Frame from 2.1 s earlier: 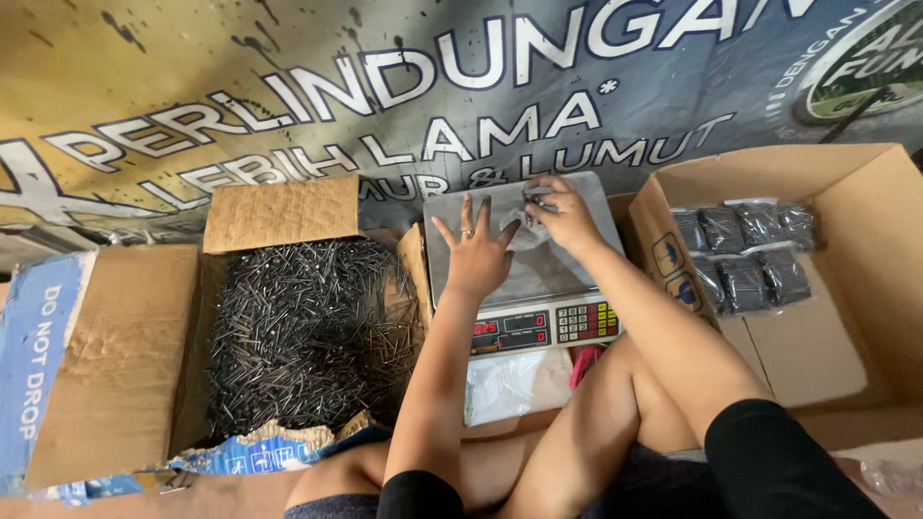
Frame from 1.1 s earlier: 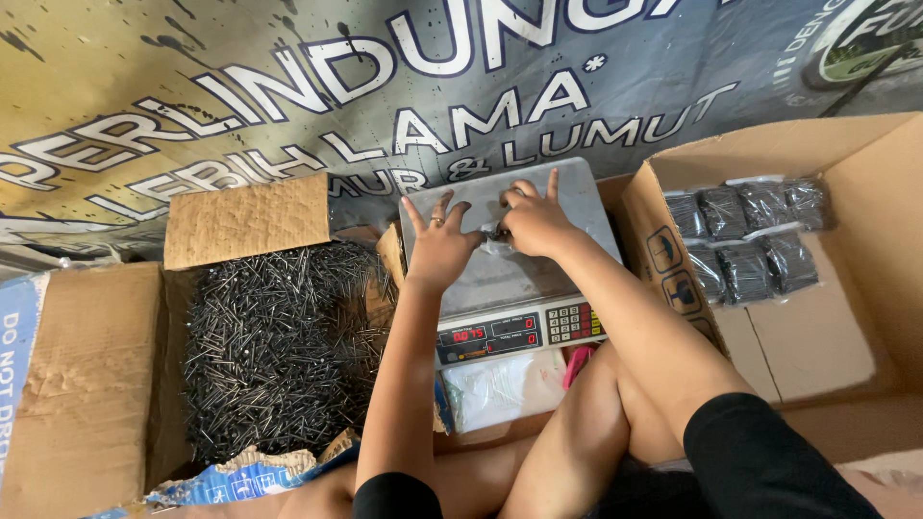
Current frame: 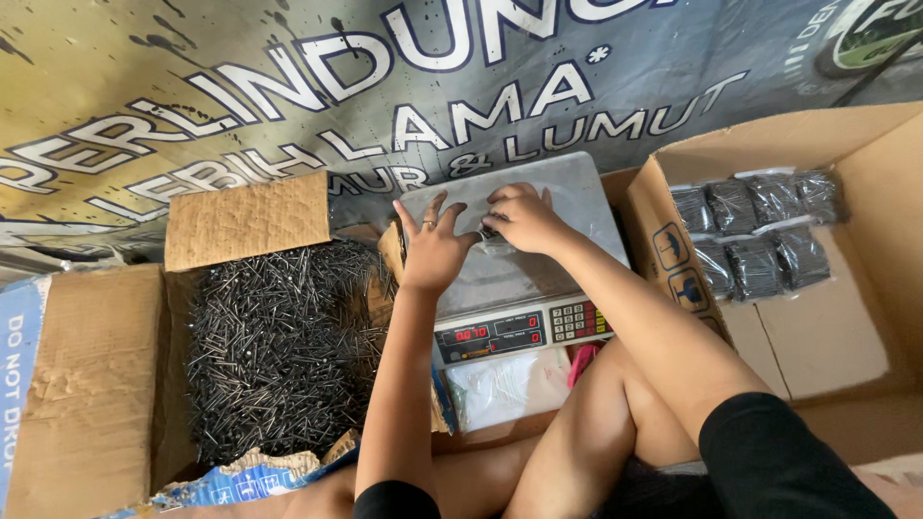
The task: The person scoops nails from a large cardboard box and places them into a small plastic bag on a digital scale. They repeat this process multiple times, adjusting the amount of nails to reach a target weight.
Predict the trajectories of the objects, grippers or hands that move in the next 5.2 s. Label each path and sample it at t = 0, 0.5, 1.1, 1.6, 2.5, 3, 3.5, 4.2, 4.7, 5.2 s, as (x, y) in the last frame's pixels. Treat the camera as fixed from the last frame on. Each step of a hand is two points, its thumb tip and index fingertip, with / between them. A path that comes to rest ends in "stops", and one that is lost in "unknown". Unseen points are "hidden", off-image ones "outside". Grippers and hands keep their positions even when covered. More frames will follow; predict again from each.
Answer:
small clear plastic bag: (492, 239) (490, 244) (490, 244) (501, 236) (506, 231) (504, 235) (505, 237) (507, 238) stops
bunch of dark nails: (490, 229) (489, 234) (492, 231) (512, 223) (517, 212) (506, 221) (505, 221) (514, 222) (512, 227) (512, 232)
left hand: (478, 249)/(478, 247) (474, 250)/(476, 247) (476, 244)/(478, 245) (483, 246)/(483, 239) (488, 239)/(488, 235) (488, 244)/(489, 237) (487, 247)/(487, 240) (486, 246)/(496, 245) (511, 240)/(497, 237) (500, 248)/(493, 234)
right hand: (482, 224)/(489, 229) (481, 254)/(479, 242) (506, 252)/(500, 236) (528, 228)/(520, 226) (529, 222)/(531, 219) (514, 238)/(511, 228) (526, 243)/(515, 228) (531, 238)/(524, 227) stops

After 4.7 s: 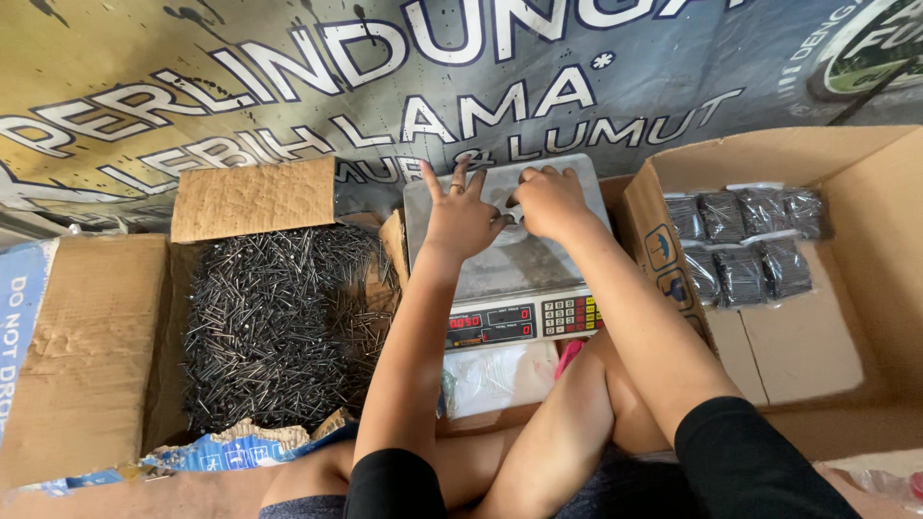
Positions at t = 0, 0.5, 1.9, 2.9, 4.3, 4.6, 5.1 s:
left hand: (508, 228)/(496, 226) (498, 236)/(492, 223) (348, 369)/(320, 340) (316, 343)/(281, 319) (300, 340)/(275, 323) stops
right hand: (526, 230)/(523, 215) (528, 235)/(523, 214) (454, 313)/(447, 288) (343, 358)/(329, 322) (336, 328)/(333, 325) (349, 326)/(329, 324) (329, 333)/(327, 330)

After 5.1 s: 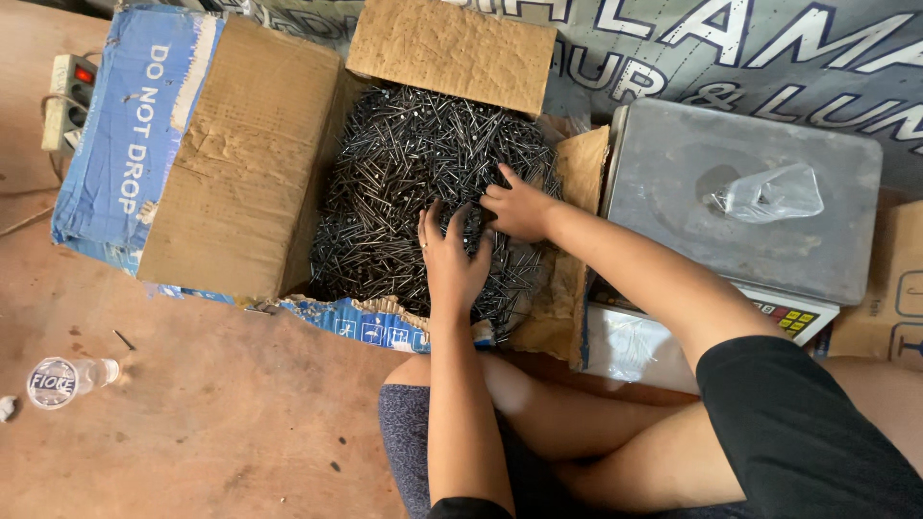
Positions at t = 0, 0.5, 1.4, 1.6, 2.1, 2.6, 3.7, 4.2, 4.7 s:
right hand: (492, 236)/(488, 231) (495, 240)/(496, 232) (500, 256)/(493, 241) (495, 253)/(487, 239) (495, 250)/(492, 239) (501, 243)/(494, 243) (498, 234)/(496, 229) (483, 238)/(497, 239) (482, 231)/(493, 226)

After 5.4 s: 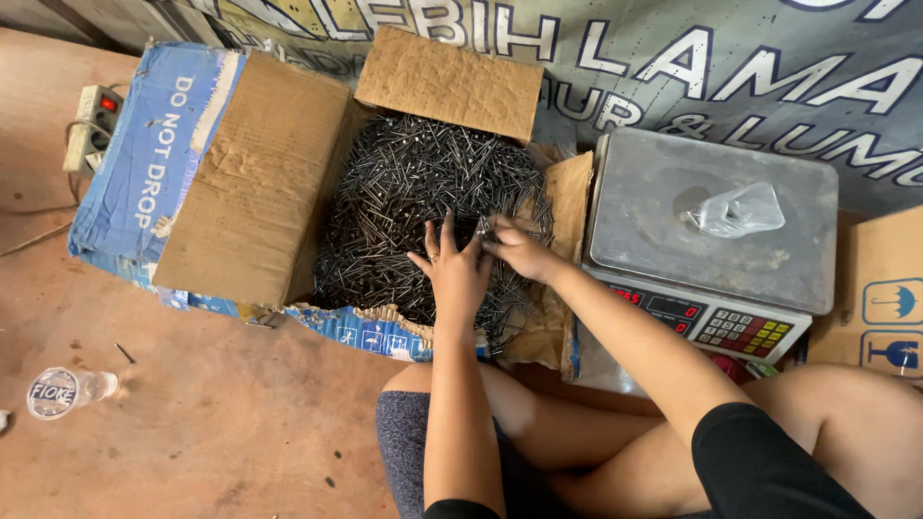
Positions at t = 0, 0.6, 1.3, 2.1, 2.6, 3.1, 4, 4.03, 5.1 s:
small clear plastic bag: (737, 212) (737, 212) (737, 212) (737, 212) (734, 213) (727, 212) (739, 219) (738, 221) (720, 229)
bunch of dark nails: (486, 231) (485, 227) (517, 254) (805, 177) (762, 201) (757, 206) (762, 208) (754, 213) (731, 221)
left hand: (490, 262)/(485, 237) (497, 251)/(492, 247) (508, 293)/(484, 255) (761, 242)/(777, 215) (756, 213)/(758, 206) (743, 218)/(741, 212) (740, 223)/(742, 216) (741, 222)/(740, 216) (723, 220)/(719, 221)
right hand: (474, 254)/(469, 239) (483, 235)/(469, 232) (498, 276)/(514, 269) (778, 183)/(783, 188) (760, 214)/(756, 210) (747, 219)/(754, 215) (769, 229)/(776, 226) (766, 227)/(771, 222) (749, 241)/(747, 228)

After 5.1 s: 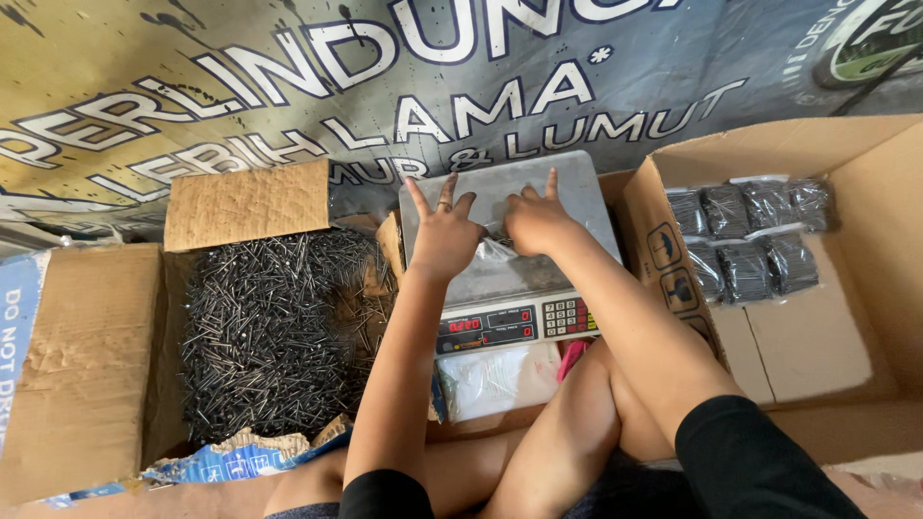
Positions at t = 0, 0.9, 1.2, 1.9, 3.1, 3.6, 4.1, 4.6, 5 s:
small clear plastic bag: (495, 248) (493, 241) (493, 240) (491, 229) stops
left hand: (481, 245)/(484, 245) (467, 239)/(477, 242) (474, 248)/(475, 244) (463, 267)/(474, 241) (412, 419)/(374, 369) (345, 386)/(287, 351) (342, 349)/(295, 319) (332, 344)/(284, 318) (329, 346)/(286, 322)
right hand: (518, 250)/(516, 238) (518, 250)/(505, 236) (514, 243)/(511, 232) (537, 242)/(530, 219) (576, 335)/(574, 300) (492, 374)/(479, 342) (348, 339)/(369, 313) (354, 330)/(356, 332) (354, 336)/(359, 319)

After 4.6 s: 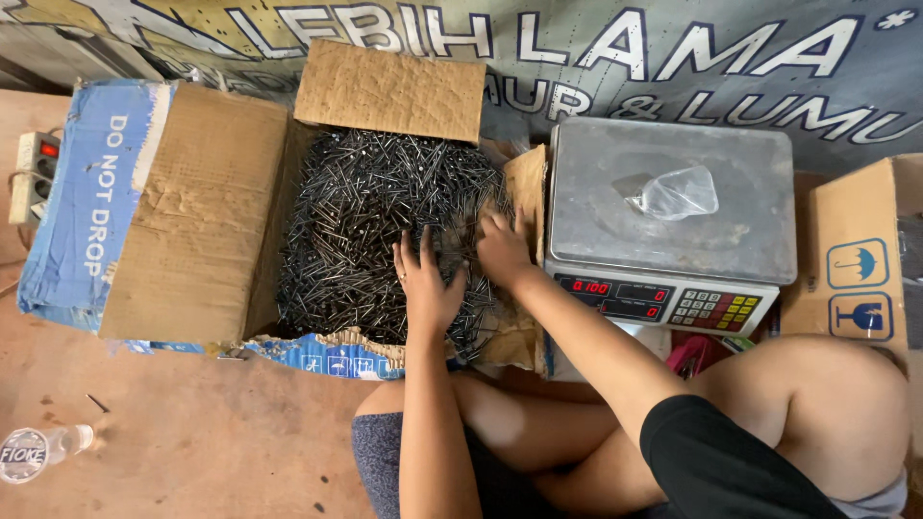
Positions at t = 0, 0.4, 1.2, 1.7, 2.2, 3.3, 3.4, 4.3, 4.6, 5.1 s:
left hand: (471, 271)/(427, 229) (466, 272)/(424, 234) (470, 271)/(428, 233) (471, 269)/(435, 234) (472, 272)/(437, 234) (456, 268)/(437, 240) stops
right hand: (481, 261)/(480, 265) (475, 268)/(482, 251) (494, 303)/(479, 272) (504, 287)/(493, 284) (485, 284)/(484, 284) (483, 273)/(481, 269) (482, 263)/(481, 262) (496, 263)/(493, 262) (492, 265)/(493, 262) (485, 279)/(486, 279)

